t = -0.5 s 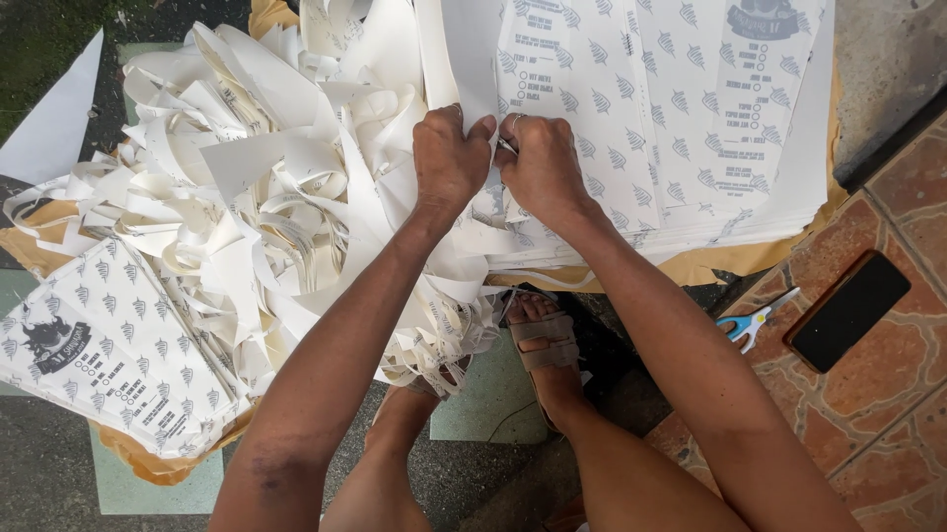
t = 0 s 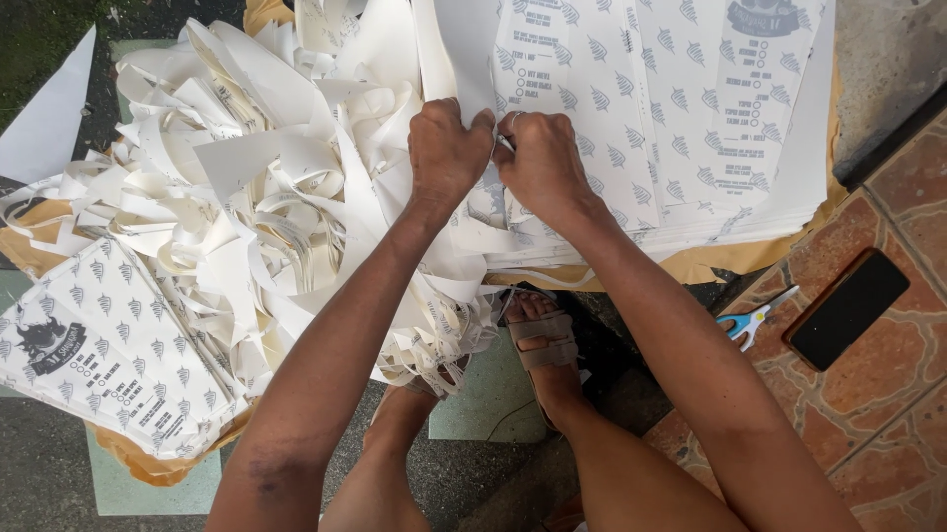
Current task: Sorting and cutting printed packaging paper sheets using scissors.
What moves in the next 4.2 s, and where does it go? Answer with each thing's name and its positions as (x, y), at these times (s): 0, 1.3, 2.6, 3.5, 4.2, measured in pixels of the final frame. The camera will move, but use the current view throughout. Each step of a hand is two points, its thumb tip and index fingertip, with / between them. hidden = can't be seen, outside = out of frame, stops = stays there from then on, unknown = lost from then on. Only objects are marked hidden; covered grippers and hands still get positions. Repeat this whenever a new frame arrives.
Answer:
printed white packaging paper sheets: (507, 86) (500, 80) (527, 54) (540, 40) outside
small metal cutting blade: (505, 142) (482, 127) hidden hidden hidden
left hand: (479, 115)/(466, 133) (468, 113)/(450, 132) (531, 67)/(498, 90) (568, 26)/(528, 82) (587, 22)/(585, 1)
right hand: (503, 148)/(508, 147) (487, 131)/(494, 140) (540, 86)/(539, 88) (561, 87)/(571, 102) outside

